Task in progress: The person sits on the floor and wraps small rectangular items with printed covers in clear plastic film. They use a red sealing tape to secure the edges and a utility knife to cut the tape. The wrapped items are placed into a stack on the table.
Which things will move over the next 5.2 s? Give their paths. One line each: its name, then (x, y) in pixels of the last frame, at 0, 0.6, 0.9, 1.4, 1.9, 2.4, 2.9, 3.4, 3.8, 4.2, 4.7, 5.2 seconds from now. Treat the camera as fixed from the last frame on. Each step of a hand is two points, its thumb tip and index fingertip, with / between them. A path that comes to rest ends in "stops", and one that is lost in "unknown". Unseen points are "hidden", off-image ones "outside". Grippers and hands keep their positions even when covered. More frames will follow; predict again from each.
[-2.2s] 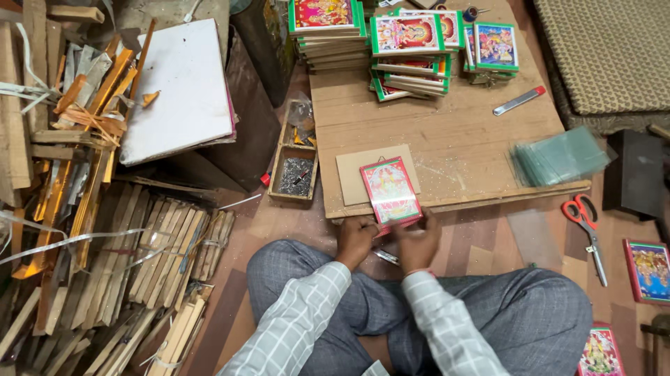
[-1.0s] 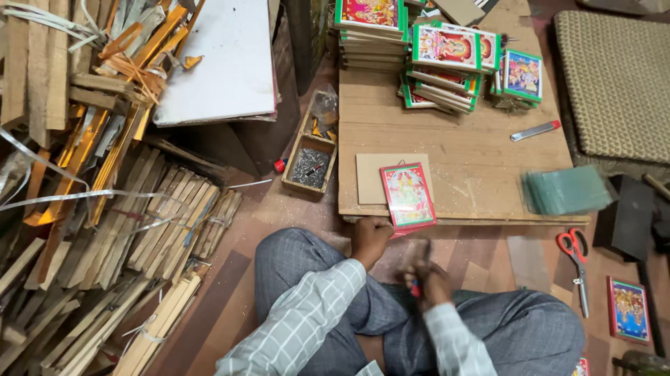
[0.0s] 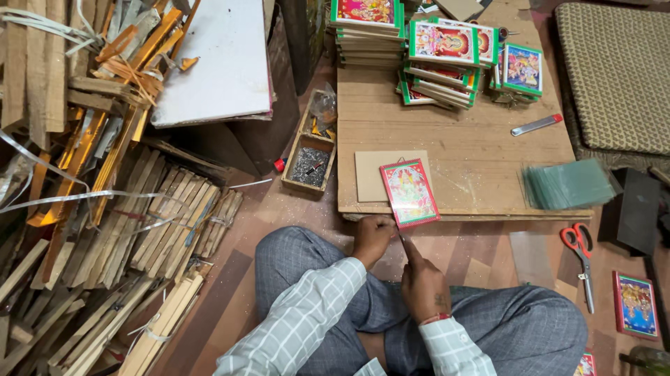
red-edged framed deity picture with green bands: (408, 193) (408, 193) (406, 191) (403, 193) (432, 181) (419, 193) (404, 174) (402, 179) (404, 184) (394, 183) (398, 181) (403, 180)
black utility knife with red end: (405, 247) (399, 267) stops
left hand: (393, 226)/(396, 225) (368, 183)/(360, 157) (369, 184)/(359, 164) (366, 185)/(364, 156) (385, 173)/(380, 163) (377, 179)/(393, 173) (396, 163)/(396, 159) (396, 166)/(395, 166) (396, 166)/(393, 171) (393, 166)/(390, 172) (398, 174)/(398, 160) (398, 173)/(397, 166)
right hand: (408, 268)/(407, 238) (403, 234)/(411, 225) (392, 226)/(403, 215) (401, 219)/(399, 215) (454, 205)/(457, 201) (446, 193)/(441, 183) (418, 171)/(417, 162) (423, 167)/(418, 167) (425, 174)/(419, 175) (411, 192)/(416, 176) (414, 181)/(408, 171) (419, 175)/(429, 165)

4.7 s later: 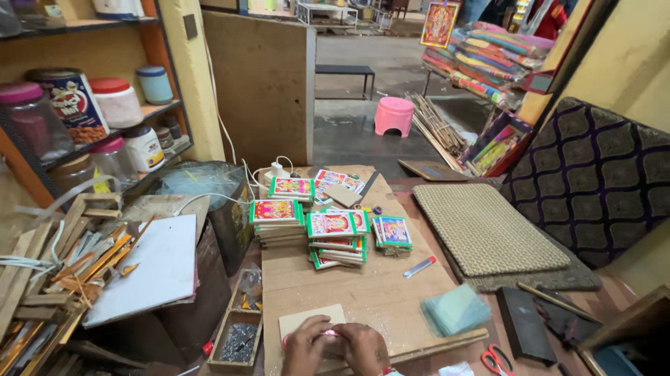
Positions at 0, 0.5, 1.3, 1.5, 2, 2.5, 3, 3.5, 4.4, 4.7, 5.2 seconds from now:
red-edged framed deity picture with green bands: (332, 341) (338, 339) (349, 356) (358, 365) outside outside outside outside outside outside outside
left hand: (329, 333)/(326, 320) (330, 332)/(328, 326) (343, 375)/(348, 361) (343, 357)/(342, 349) (340, 363)/(340, 364) outside outside outside outside outside outside
right hand: (344, 337)/(337, 328) (349, 330)/(356, 318) (389, 343)/(381, 333) (391, 349)/(382, 342) (389, 374)/(382, 372) outside outside outside outside outside outside

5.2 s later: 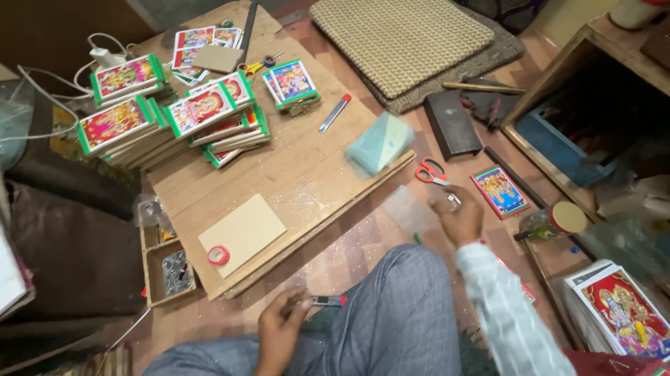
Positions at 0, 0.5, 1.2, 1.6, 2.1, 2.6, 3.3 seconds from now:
red-edged framed blue deity picture: (500, 192) (490, 192) (445, 218) (460, 276) (483, 276) (492, 281) hidden
left hand: (304, 306)/(301, 292) (267, 310)/(263, 303) (417, 253)/(418, 227) (431, 274)/(427, 253) (364, 285)/(359, 262) (344, 274)/(337, 256) (230, 143)/(215, 108)
right hand: (434, 205)/(450, 192) (478, 221)/(509, 199) (453, 237)/(430, 225) (437, 296)/(474, 251) (471, 301)/(498, 258) (476, 251)/(504, 231) (309, 247)/(306, 228)

